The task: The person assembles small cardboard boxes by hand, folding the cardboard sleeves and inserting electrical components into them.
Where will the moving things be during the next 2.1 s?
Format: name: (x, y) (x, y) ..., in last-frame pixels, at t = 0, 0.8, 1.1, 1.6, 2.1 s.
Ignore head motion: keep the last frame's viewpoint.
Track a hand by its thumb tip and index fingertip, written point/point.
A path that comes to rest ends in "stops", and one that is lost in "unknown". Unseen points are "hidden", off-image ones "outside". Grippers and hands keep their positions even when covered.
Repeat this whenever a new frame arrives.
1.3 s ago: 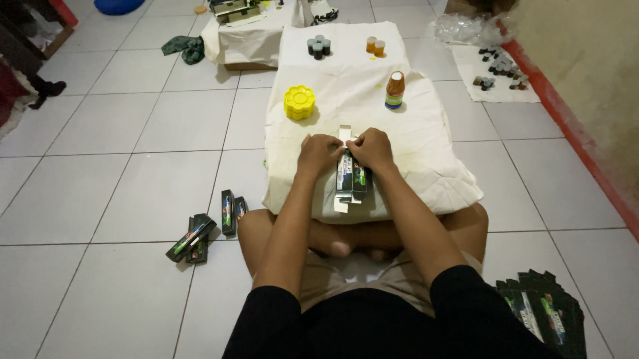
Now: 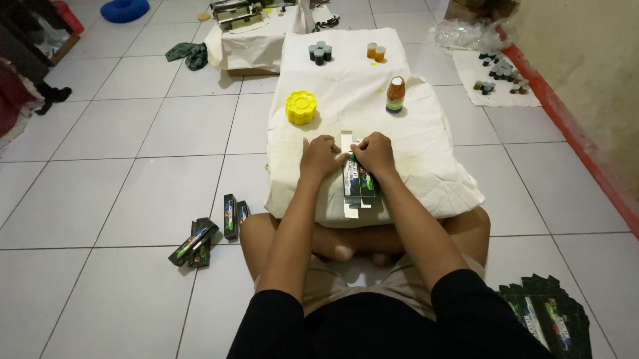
dark green printed cardboard box with open flaps: (357, 181) (357, 181) (357, 181) (348, 178) (342, 173)
right hand: (352, 149)/(359, 151) (349, 148)/(360, 153) (352, 148)/(362, 154) (352, 149)/(358, 151) (366, 145)/(361, 133)

